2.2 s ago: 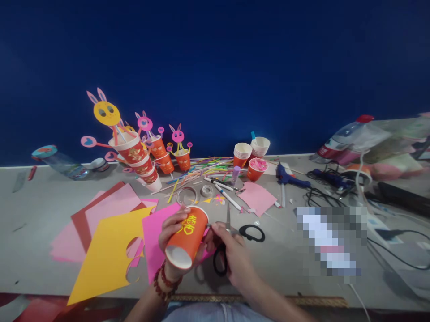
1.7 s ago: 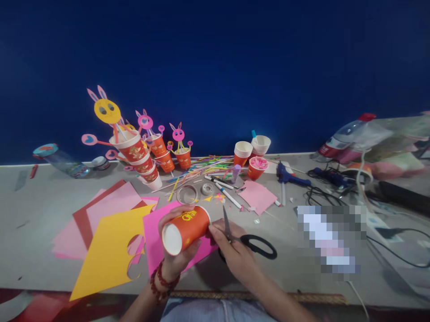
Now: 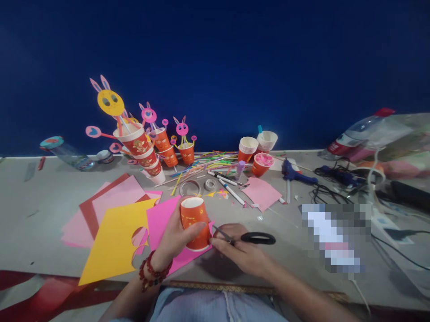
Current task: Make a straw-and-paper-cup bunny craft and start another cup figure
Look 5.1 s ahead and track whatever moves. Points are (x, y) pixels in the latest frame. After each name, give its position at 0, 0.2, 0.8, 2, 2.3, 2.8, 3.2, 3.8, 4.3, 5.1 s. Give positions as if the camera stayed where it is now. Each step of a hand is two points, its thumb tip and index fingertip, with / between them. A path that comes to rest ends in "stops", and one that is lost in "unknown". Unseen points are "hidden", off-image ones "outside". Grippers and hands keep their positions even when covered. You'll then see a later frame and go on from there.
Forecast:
red paper cup with yellow print: (195, 224) (194, 223) (192, 225) (199, 235) stops
black-handled scissors: (239, 239) (236, 235) (240, 240) (249, 252) (246, 262) (245, 259) (249, 244) (245, 251) (247, 238) (243, 262)
left hand: (204, 221)/(197, 204) (204, 225)/(196, 204) (202, 231)/(191, 205) (175, 249)/(192, 234) (203, 238)/(202, 203) (206, 232)/(202, 206) (210, 232)/(201, 212) (208, 233)/(207, 206) (209, 236)/(209, 208) (211, 236)/(213, 206)
right hand: (210, 237)/(219, 259) (212, 232)/(216, 256) (214, 231)/(218, 256) (222, 227)/(222, 242) (218, 227)/(218, 234) (219, 230)/(222, 240) (223, 226)/(225, 245) (218, 231)/(222, 243) (227, 235)/(220, 244) (226, 237)/(223, 240)

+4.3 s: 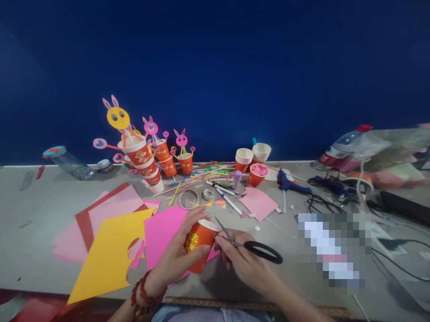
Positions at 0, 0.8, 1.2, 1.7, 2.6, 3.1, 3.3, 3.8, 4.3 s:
black-handled scissors: (243, 246) (241, 272) (242, 270) (242, 275) (245, 270) (243, 271) (243, 268) (240, 238) (249, 248)
left hand: (206, 244)/(206, 216) (209, 245)/(210, 215) (206, 242)/(210, 214) (206, 246)/(212, 218) (206, 246)/(212, 215) (207, 248)/(215, 220) (208, 247)/(213, 216) (203, 246)/(212, 211) (205, 237)/(193, 205)
right hand: (224, 243)/(217, 253) (223, 246)/(221, 249) (225, 241)/(224, 245) (223, 246)/(223, 250) (226, 245)/(225, 250) (224, 249)/(226, 253) (222, 251)/(223, 254) (214, 237)/(220, 259) (224, 234)/(217, 253)

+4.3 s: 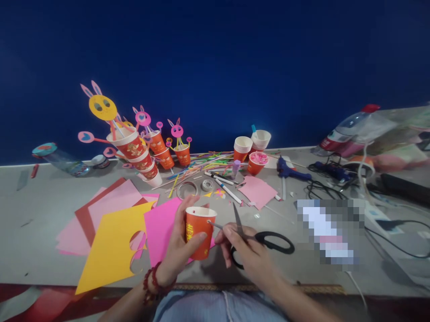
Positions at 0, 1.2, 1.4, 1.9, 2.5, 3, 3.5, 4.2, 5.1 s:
red paper cup with yellow print: (200, 233) (197, 228) (197, 230) (197, 237) (199, 237) (195, 235) (204, 241) (197, 215) (195, 213)
black-handled scissors: (249, 239) (237, 233) (238, 233) (241, 249) (240, 240) (260, 250) (260, 250) (239, 255) (230, 252)
left hand: (204, 229)/(190, 198) (202, 224)/(194, 213) (201, 225)/(193, 210) (201, 228)/(196, 209) (202, 229)/(198, 206) (196, 236)/(189, 204) (205, 262)/(195, 210) (189, 202)/(198, 204) (187, 203)/(200, 203)
right hand: (223, 226)/(216, 245) (218, 217)/(214, 231) (219, 220)/(213, 234) (211, 229)/(212, 239) (214, 226)/(214, 241) (226, 234)/(222, 245) (241, 241)/(223, 249) (215, 235)/(211, 248) (210, 232)/(211, 248)

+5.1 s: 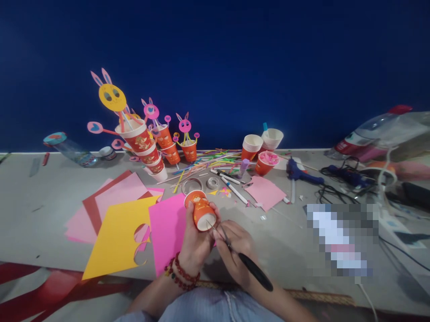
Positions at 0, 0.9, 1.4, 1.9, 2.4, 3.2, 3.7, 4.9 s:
black-handled scissors: (237, 254) (239, 249) (241, 241) (243, 239) (242, 232) (241, 241) (241, 241) (240, 237)
left hand: (193, 200)/(206, 201) (196, 204)/(207, 204) (194, 209)/(202, 196) (199, 213)/(203, 203) (198, 213)/(204, 208) (195, 214)/(202, 196) (203, 213)/(209, 201) (199, 214)/(209, 199)
right hand: (216, 232)/(217, 248) (218, 227)/(219, 242) (219, 224)/(214, 236) (223, 221)/(216, 235) (223, 218)/(220, 238) (221, 224)/(213, 235) (220, 225)/(212, 234) (220, 225)/(211, 231)

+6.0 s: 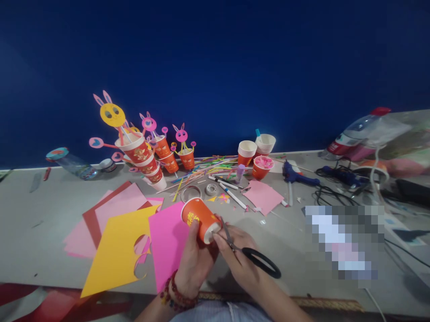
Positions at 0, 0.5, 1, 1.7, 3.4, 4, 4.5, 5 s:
black-handled scissors: (239, 250) (236, 263) (240, 256) (241, 247) (236, 259) (235, 261) (235, 259) (235, 270)
left hand: (200, 216)/(212, 216) (198, 215)/(212, 219) (195, 211)/(215, 216) (199, 213)/(212, 210) (195, 221)/(208, 207) stops
right hand: (217, 234)/(208, 242) (214, 241)/(210, 248) (216, 230)/(211, 232) (220, 229)/(218, 235) (217, 225)/(217, 239) (219, 226)/(218, 238) (215, 227)/(218, 240) (216, 233)/(213, 240)

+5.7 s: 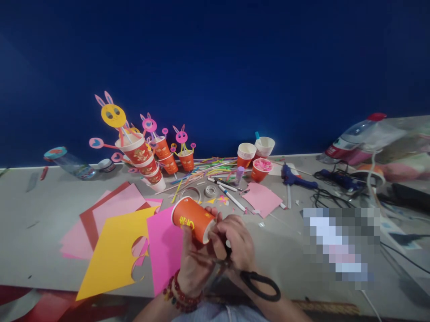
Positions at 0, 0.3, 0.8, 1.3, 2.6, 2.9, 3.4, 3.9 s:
red paper cup with yellow print: (193, 220) (197, 216) (199, 217) (199, 216) (205, 232) (199, 216) stops
black-handled scissors: (234, 266) (261, 256) (237, 260) (267, 222) (259, 243) (251, 256) (241, 246) (240, 248)
left hand: (189, 221)/(207, 212) (189, 212)/(200, 207) (196, 212)/(211, 205) (194, 212)/(202, 207) (209, 240)/(201, 219) (193, 208)/(203, 210) (195, 209)/(209, 209) (197, 210)/(212, 212)
right hand: (215, 230)/(214, 239) (232, 226)/(232, 231) (216, 228)/(215, 235) (248, 210)/(252, 220) (239, 229)/(231, 229) (229, 242)/(220, 250) (223, 232)/(217, 247) (221, 237)/(212, 250)

